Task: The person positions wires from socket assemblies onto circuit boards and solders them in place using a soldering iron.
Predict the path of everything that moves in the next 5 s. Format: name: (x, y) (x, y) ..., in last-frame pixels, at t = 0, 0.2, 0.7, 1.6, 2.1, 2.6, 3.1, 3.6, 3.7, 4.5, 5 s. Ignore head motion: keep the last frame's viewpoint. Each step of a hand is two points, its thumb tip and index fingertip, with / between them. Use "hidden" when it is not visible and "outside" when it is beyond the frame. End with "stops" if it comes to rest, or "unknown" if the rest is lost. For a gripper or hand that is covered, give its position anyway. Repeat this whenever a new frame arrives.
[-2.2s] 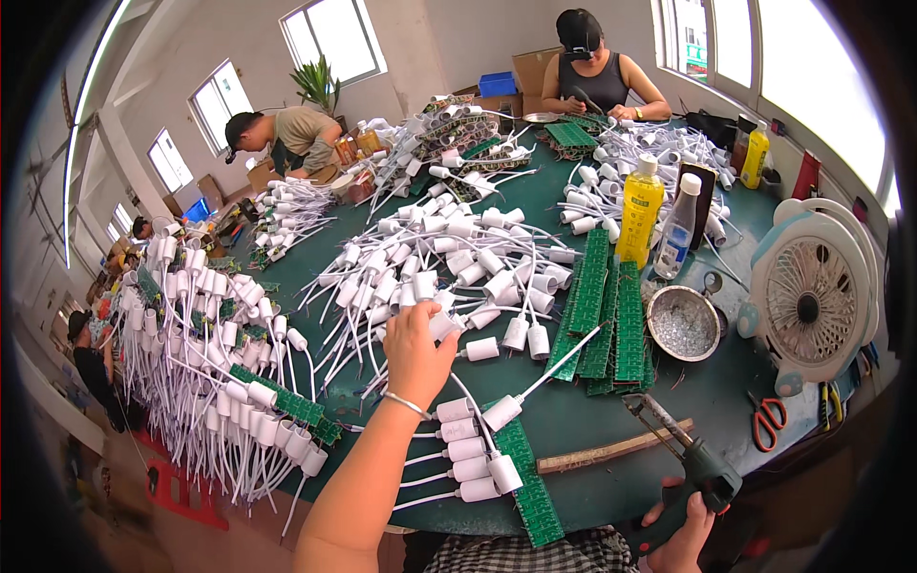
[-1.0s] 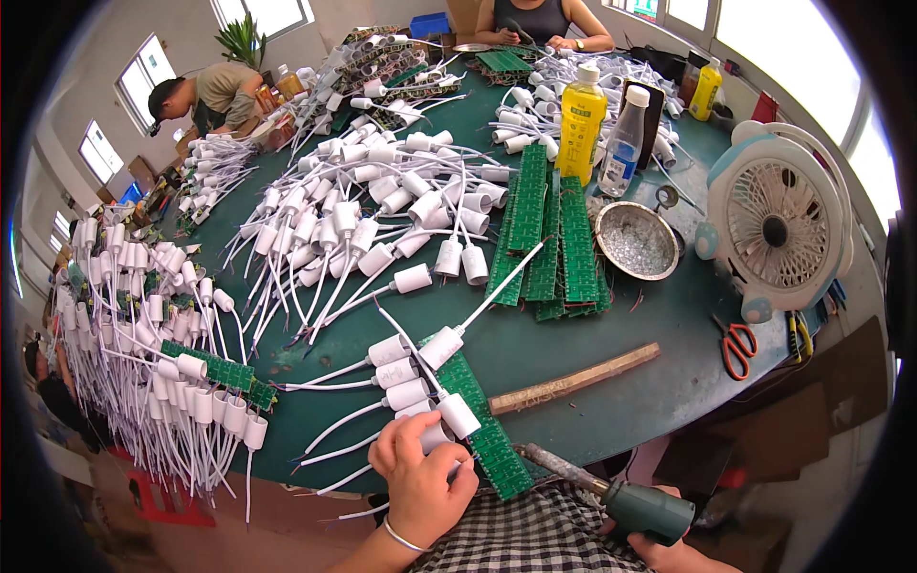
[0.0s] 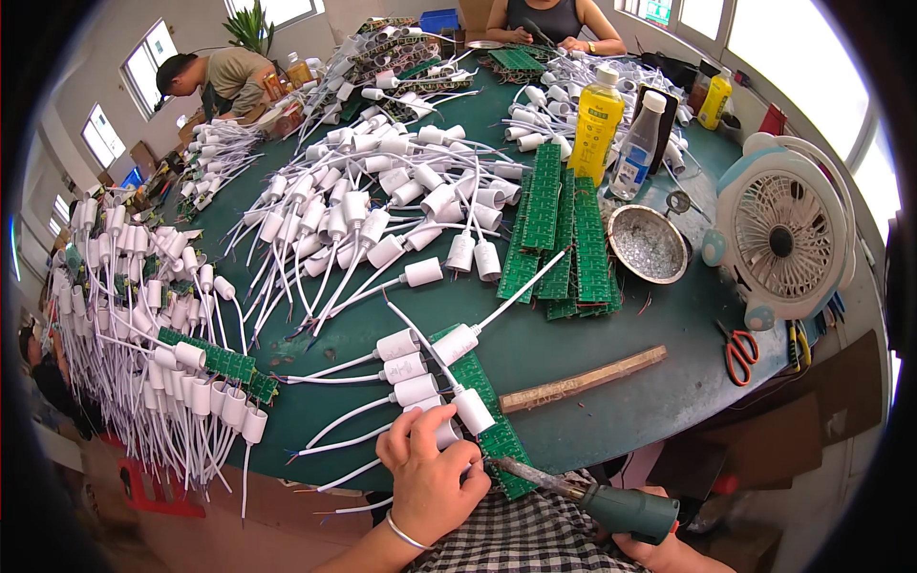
green soldering gun: (620, 510) (642, 499) (623, 501) (662, 436) (595, 434) (617, 416) (645, 419) (639, 430) (628, 431) (652, 494) (628, 503)
white socket with wire: (446, 434) (447, 433) (445, 433) (440, 434) (441, 434) (428, 416) (444, 447) (444, 447) (444, 447) (444, 447) hidden
white socket with wire: hidden hidden hidden hidden hidden hidden (354, 195) (441, 475) (449, 487) (448, 452) (448, 442)
left hand: (471, 469)/(469, 467) (471, 468)/(470, 467) (469, 465)/(469, 466) (466, 466)/(466, 463) (483, 459)/(482, 454) (464, 439)/(459, 429) (367, 196)/(349, 184) (456, 489)/(463, 477) (464, 496)/(466, 481) (467, 465)/(470, 461) (465, 468)/(464, 456)
right hand: (605, 530)/(624, 490) (624, 518)/(632, 485) (611, 524)/(612, 499) (673, 469)/(632, 456) (617, 455)/(559, 459) (637, 438)/(579, 440) (664, 441)/(607, 432) (656, 456)/(607, 446) (649, 457)/(600, 442) (651, 528)/(622, 490) (623, 536)/(606, 498)

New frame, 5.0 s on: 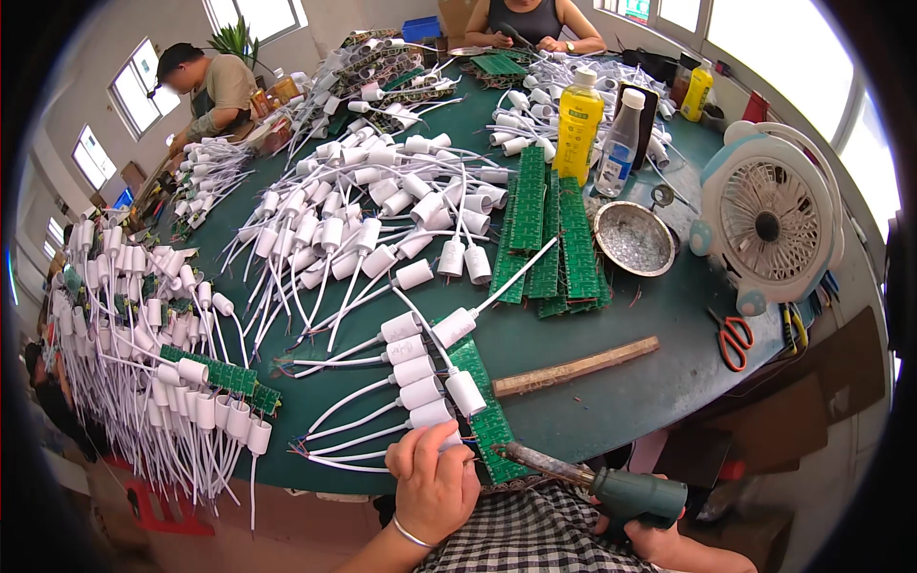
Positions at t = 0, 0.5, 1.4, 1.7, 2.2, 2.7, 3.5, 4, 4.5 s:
green soldering gun: (630, 493) (627, 496) (612, 506) (638, 492) (628, 494) (619, 501) (638, 488) (651, 463) (670, 449)
white socket with wire: (449, 443) (449, 438) (449, 436) (448, 435) (450, 444) (452, 451) (450, 451) (446, 461) (466, 433)
left hand: (467, 468)/(465, 455) (470, 463)/(466, 456) (470, 463)/(468, 457) (468, 462)/(467, 455) (472, 464)/(470, 462) (469, 467)/(471, 466) (471, 465)/(472, 462) (456, 479)/(473, 464) (380, 263)/(376, 235)
right hand: (628, 526)/(609, 489) (617, 528)/(611, 489) (602, 520)/(600, 504) (624, 512)/(619, 496) (616, 513)/(618, 484) (607, 523)/(602, 502) (625, 511)/(623, 482) (640, 490)/(641, 456) (648, 476)/(641, 454)

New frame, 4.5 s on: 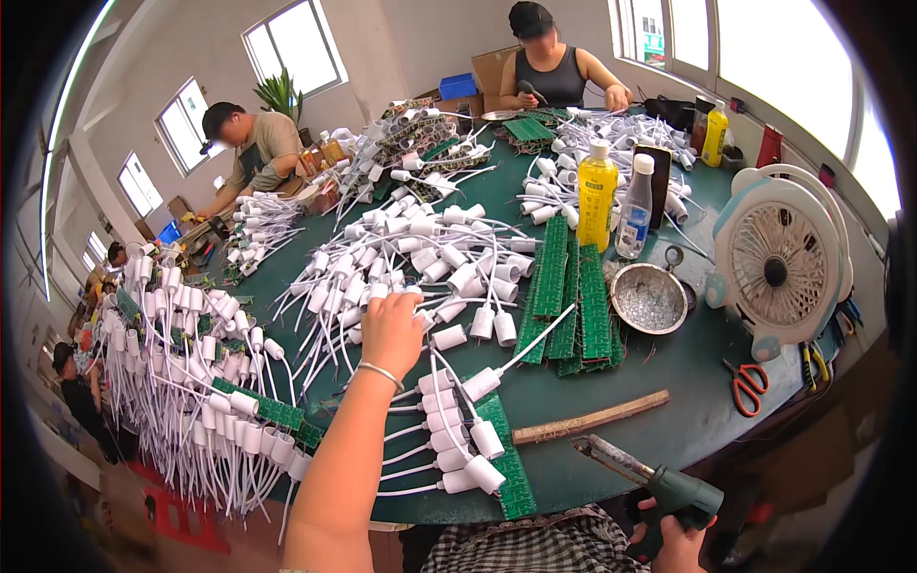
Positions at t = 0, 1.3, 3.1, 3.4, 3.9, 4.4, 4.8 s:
green soldering gun: (679, 493) (667, 491) (643, 543) (636, 545) (639, 545) (630, 544) (647, 542)
white socket with wire: (408, 299) (370, 439) (471, 501) stops
left hand: (422, 322)/(419, 298) (381, 449)/(376, 406) (489, 513)/(490, 510) (489, 514)/(493, 508) (484, 518)/(488, 514) (489, 513)/(489, 512) (490, 513)/(489, 512)
right hand: (656, 518)/(651, 498) (654, 518)/(653, 492) (624, 566)/(621, 547) (624, 569)/(619, 544) (624, 566)/(621, 545) (620, 565)/(615, 549) (621, 565)/(629, 539)

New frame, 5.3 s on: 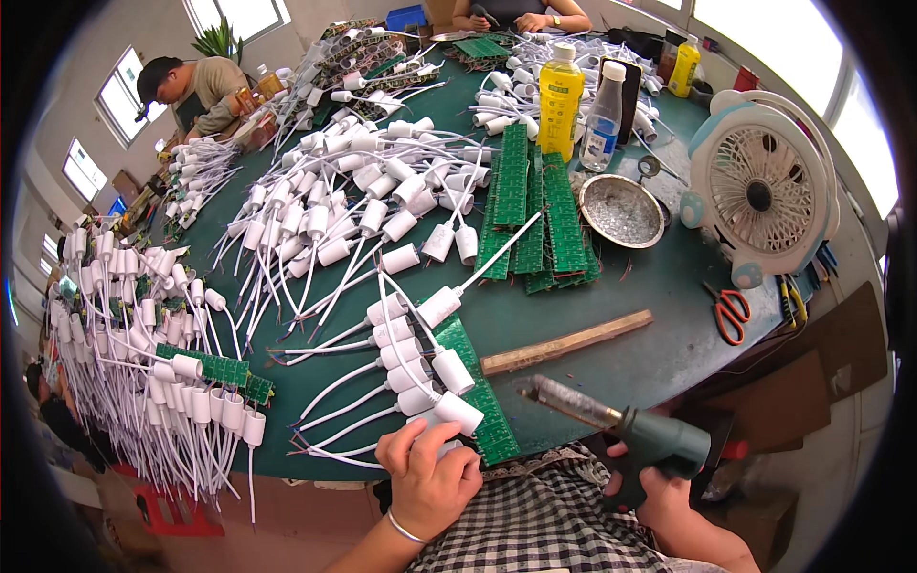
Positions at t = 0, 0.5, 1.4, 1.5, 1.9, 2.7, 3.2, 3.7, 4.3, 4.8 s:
green soldering gun: (656, 438) (692, 393) (711, 389) (714, 387) (712, 380) (703, 378) (709, 362) (732, 375) (721, 374) (719, 375)
green circuit board strip with sockets: (473, 385) (473, 385) (466, 366) (468, 361) (301, 324) (182, 356) (183, 346) stops
green circuit board strip: (512, 175) (512, 175) (512, 175) (512, 175) (512, 175) (512, 175) (512, 175) (496, 169) (379, 362) (451, 372)
left hand: (467, 460)/(466, 460) (465, 420)/(476, 388) (497, 473)/(521, 420) (506, 462)/(522, 422) (241, 326)/(223, 293) (220, 365)/(211, 350) (409, 231)/(398, 210) (485, 171)/(479, 170) (363, 387)/(370, 364) (469, 416)/(445, 379)
right hand: (639, 470)/(633, 432) (688, 423)/(674, 390) (709, 413)/(695, 390) (714, 410)/(698, 389) (706, 404)/(686, 392) (697, 401)/(688, 378) (702, 386)/(696, 357) (728, 395)/(718, 375) (718, 397)/(708, 373) (714, 398)/(698, 381)

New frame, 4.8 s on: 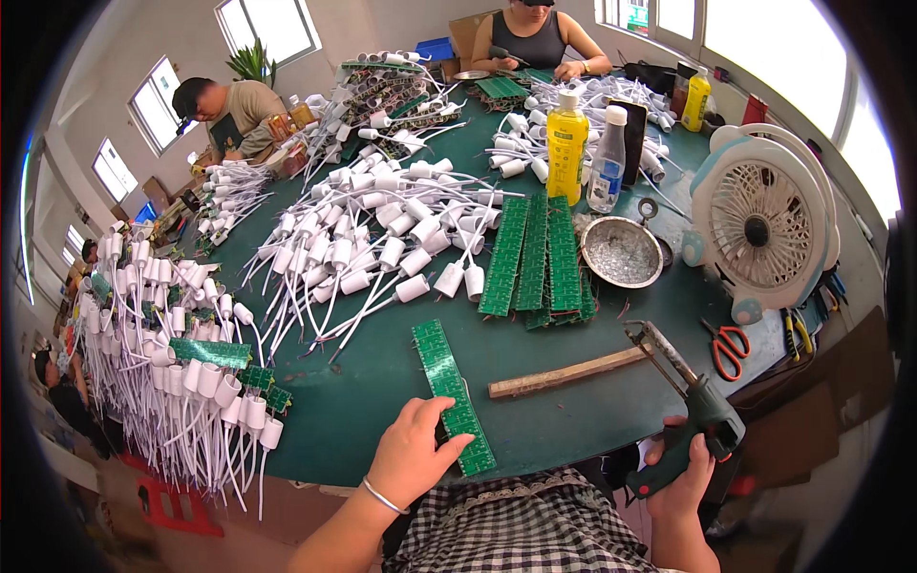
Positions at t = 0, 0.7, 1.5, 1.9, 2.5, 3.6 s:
green soldering gun: (711, 410) (729, 401) (714, 377) (720, 392) (642, 331) (565, 392)
green circuit board strip: (453, 397) (478, 390) stops
wooden stick: (569, 374) (580, 369) (545, 380) stops
white socket with wire: (413, 288) (413, 288) (413, 288) (411, 286) (425, 315) (425, 336)
left hand: (467, 438)/(447, 403) (532, 393)/(525, 373) (495, 387)/(491, 359) (422, 310)/(411, 279) (436, 327)/(438, 310) (439, 347)/(434, 341)
right hand: (703, 432)/(690, 415) (719, 425)/(713, 399) (702, 407)/(693, 376) (704, 419)/(700, 389) (638, 360)/(625, 349) (553, 413)/(551, 393)

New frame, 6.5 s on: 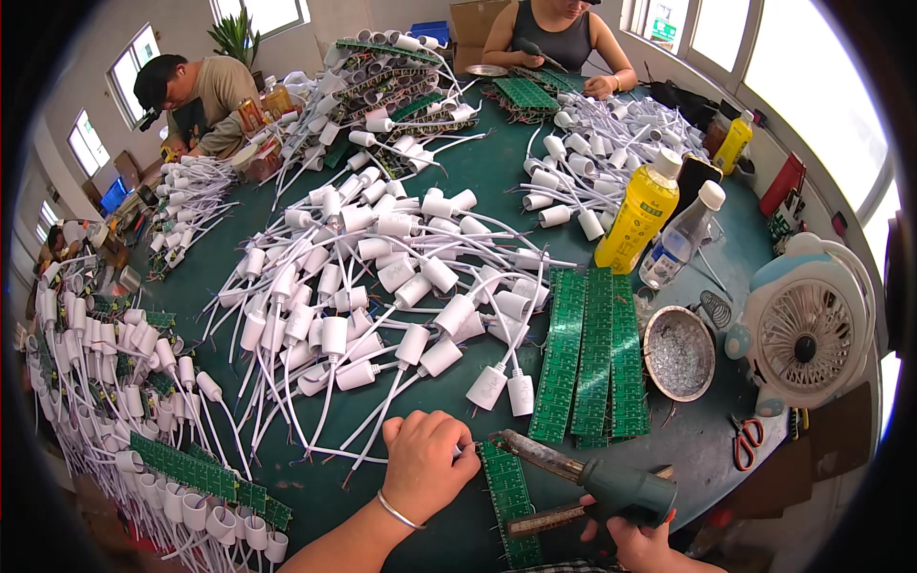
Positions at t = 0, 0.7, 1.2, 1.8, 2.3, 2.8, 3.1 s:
green soldering gun: (620, 487) (629, 482) (610, 502) (605, 505) (674, 519) (699, 518) (677, 498)
white socket with wire: (457, 451) (456, 451) (459, 457) (461, 457) (458, 437) (445, 423) (444, 448)
left hand: (469, 451)/(463, 449) (466, 452)/(462, 448) (468, 456)/(466, 452) (469, 456)/(467, 453) (468, 440)/(462, 436) (460, 429)/(452, 424) (458, 449)/(449, 444)
right hand: (601, 521)/(594, 497) (607, 517)/(595, 494) (597, 526)/(590, 511) (595, 527)/(597, 501) (650, 551)/(655, 515) (681, 549)/(685, 516) (661, 533)/(663, 495)

